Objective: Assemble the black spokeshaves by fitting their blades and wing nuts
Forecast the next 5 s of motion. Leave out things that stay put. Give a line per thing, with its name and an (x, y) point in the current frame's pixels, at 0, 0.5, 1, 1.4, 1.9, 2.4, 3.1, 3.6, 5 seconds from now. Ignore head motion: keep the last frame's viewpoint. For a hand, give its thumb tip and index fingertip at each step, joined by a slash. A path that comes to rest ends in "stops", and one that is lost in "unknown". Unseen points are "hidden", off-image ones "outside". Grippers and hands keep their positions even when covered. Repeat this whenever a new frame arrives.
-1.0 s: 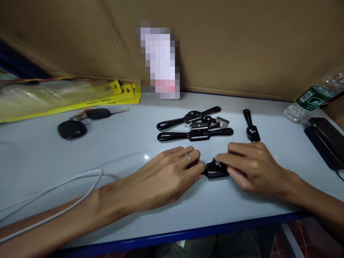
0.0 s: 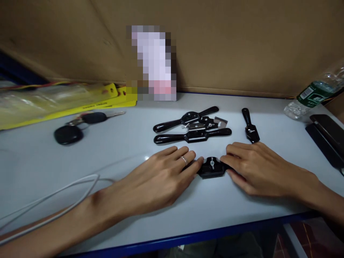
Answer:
right hand: (232, 167)/(229, 168) (233, 168)/(231, 170) (239, 169)/(219, 166) (216, 165)/(219, 163) (210, 164)/(219, 165) (215, 163)/(225, 174) (217, 154)/(245, 176) (213, 163)/(201, 158) (229, 171)/(219, 166)

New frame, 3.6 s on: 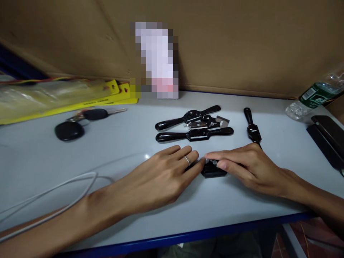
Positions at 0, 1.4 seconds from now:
right hand: (217, 162)/(204, 157) (231, 170)/(221, 165)

